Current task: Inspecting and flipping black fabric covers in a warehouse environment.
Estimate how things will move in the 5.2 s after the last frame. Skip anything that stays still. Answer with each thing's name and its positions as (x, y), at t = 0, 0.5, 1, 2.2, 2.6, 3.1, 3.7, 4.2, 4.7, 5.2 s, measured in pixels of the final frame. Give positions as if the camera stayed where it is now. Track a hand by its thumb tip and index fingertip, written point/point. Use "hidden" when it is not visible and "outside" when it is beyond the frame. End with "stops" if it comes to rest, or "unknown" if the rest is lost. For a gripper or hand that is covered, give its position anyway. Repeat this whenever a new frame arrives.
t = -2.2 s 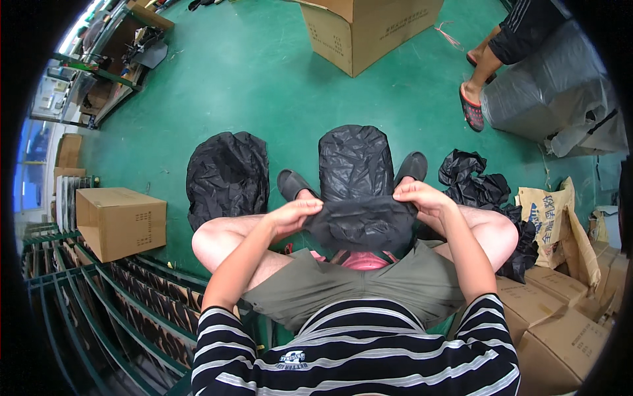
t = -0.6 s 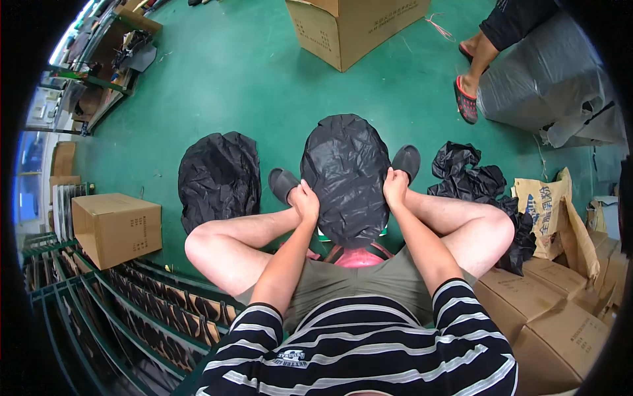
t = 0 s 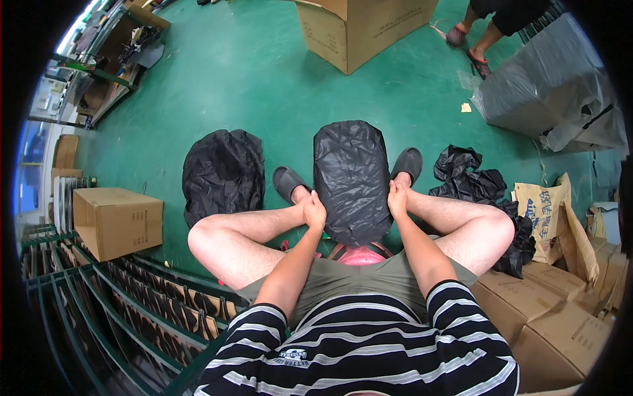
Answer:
black fabric cover: (351, 183) (337, 186) (332, 191) (354, 190) (351, 181) (353, 177) stops
left hand: (313, 192)/(316, 199) (320, 189)/(320, 185) (290, 171)/(285, 168) (330, 158)/(321, 145) (352, 233)/(356, 204) (353, 238)/(356, 206) (341, 232)/(352, 221) (354, 235)/(344, 233) (364, 230)/(361, 226) (362, 239)/(370, 209)
right hand: (392, 181)/(393, 188) (391, 191)/(391, 190) (383, 187)/(384, 188) (362, 151)/(379, 134) (372, 205)/(389, 174) (377, 221)/(389, 204) (377, 217)/(394, 198) (374, 232)/(374, 229) (376, 240)/(370, 233) (380, 242)/(378, 234)

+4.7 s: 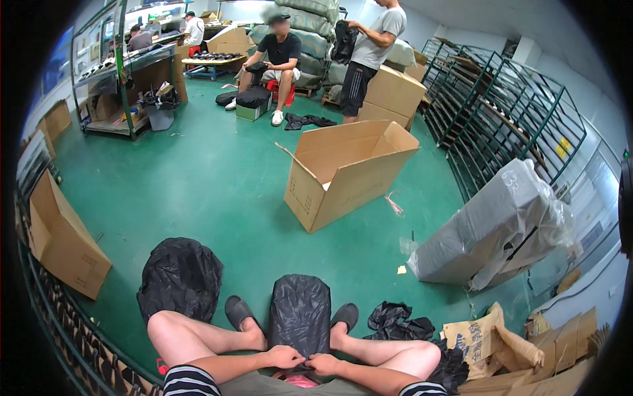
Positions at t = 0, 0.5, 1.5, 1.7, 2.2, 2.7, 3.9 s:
black fabric cover: (301, 318) (287, 313) (295, 310) (295, 310) (333, 305) stops
left hand: (303, 365)/(299, 362) (300, 371)/(311, 348) (297, 371)/(311, 347) (296, 372)/(310, 348) (294, 370)/(307, 346) (284, 370)/(298, 347) (290, 373)/(305, 348)
right hand: (312, 374)/(306, 368) (316, 377)/(313, 370) (323, 375)/(335, 371) (322, 376)/(335, 372) (316, 378)/(328, 373) (437, 323)/(430, 314) (442, 274)/(439, 275)

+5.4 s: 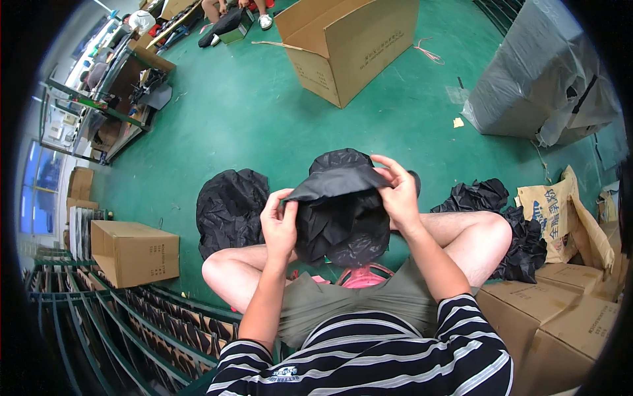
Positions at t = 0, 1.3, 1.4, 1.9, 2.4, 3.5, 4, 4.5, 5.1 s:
black fabric cover: (338, 206) (350, 228) (339, 234) (331, 248) (330, 243) (349, 210) stops
left hand: (294, 200)/(295, 193) (289, 218)/(289, 228) (280, 223)/(291, 235) (285, 235)/(300, 239) (258, 230)/(273, 239) (303, 169)/(310, 169) (308, 156)/(312, 159) (302, 184)/(306, 190) (309, 203)/(314, 217)
right hand: (373, 183)/(371, 160) (397, 190)/(389, 205) (391, 195)/(383, 212) (387, 249)/(362, 230) (401, 212)/(384, 212) (368, 168)/(362, 171) (373, 159)/(372, 162) (389, 181)/(390, 187) (388, 197)/(391, 206)

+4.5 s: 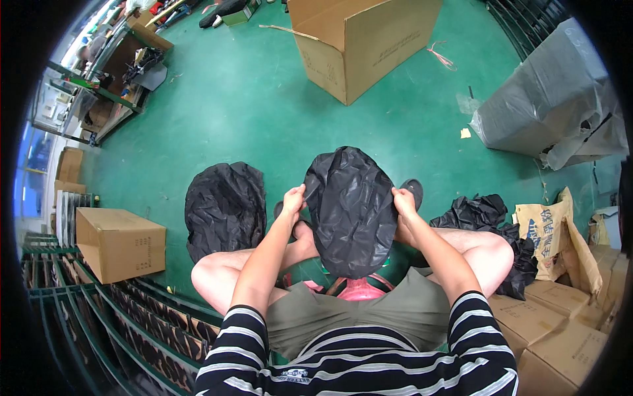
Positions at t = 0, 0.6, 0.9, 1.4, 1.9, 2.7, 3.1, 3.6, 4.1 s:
black fabric cover: (349, 212) (348, 212) (348, 211) (336, 210) (337, 211) (343, 212) (347, 213) stops
left hand: (300, 184)/(304, 190) (305, 204)/(309, 218) (302, 209)/(309, 216) (298, 223)/(309, 224) (301, 198)/(308, 207) (306, 210)/(313, 216) (313, 208)/(298, 199) (341, 212)/(329, 192) (341, 222)/(328, 201)
right hand: (391, 187)/(391, 193) (389, 205)/(391, 214) (391, 207)/(393, 214) (390, 213)/(390, 218) (389, 203)/(389, 212) (382, 213)/(381, 220) (382, 214)/(381, 222) (367, 179)/(378, 167) (344, 206)/(355, 184)

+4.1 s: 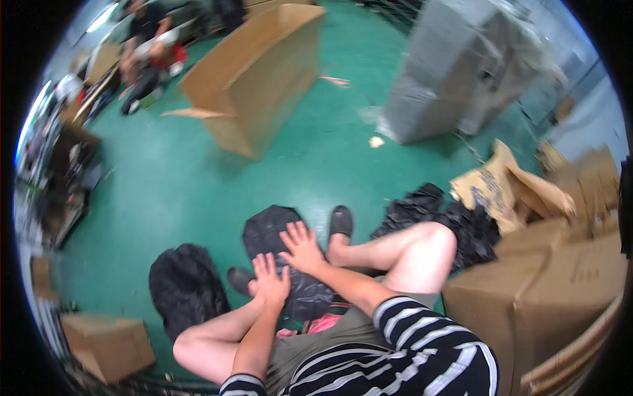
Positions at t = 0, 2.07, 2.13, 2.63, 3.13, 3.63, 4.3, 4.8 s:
left hand: (284, 271)/(266, 257) (263, 240)/(251, 229) (268, 232)/(256, 229) (284, 222)/(276, 211) (278, 224)/(261, 207) (251, 227)/(246, 227) (265, 257)/(255, 257) (322, 302)/(322, 285)
right hand: (281, 256)/(282, 233) (293, 266)/(306, 240) (297, 264)/(311, 237) (299, 264)/(311, 238) (301, 262)/(314, 236) (283, 205)/(288, 201) (304, 229)/(315, 222) (327, 276)/(333, 252)

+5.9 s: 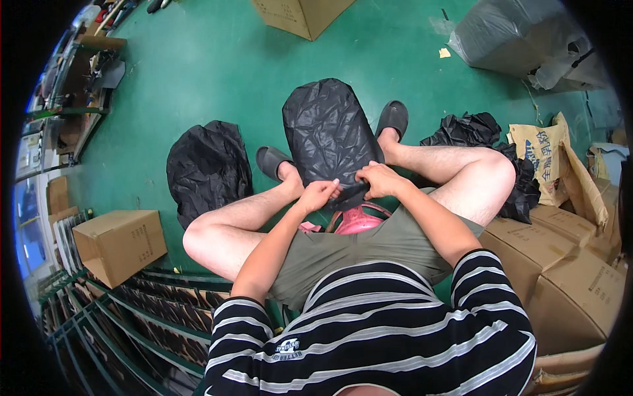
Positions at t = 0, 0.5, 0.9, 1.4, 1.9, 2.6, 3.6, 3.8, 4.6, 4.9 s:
left hand: (339, 184)/(339, 192) (352, 192)/(345, 165) (352, 194)/(343, 163) (354, 192)/(343, 165) (344, 165)/(332, 142) unknown
right hand: (367, 198)/(360, 180) (364, 201)/(361, 191) (347, 138)/(359, 116) (346, 155)/(359, 130) (352, 148)/(364, 123) (346, 146)/(353, 121) (339, 153)/(356, 166) (343, 159)/(357, 169) (533, 102)/(524, 97) (448, 187)/(443, 192)

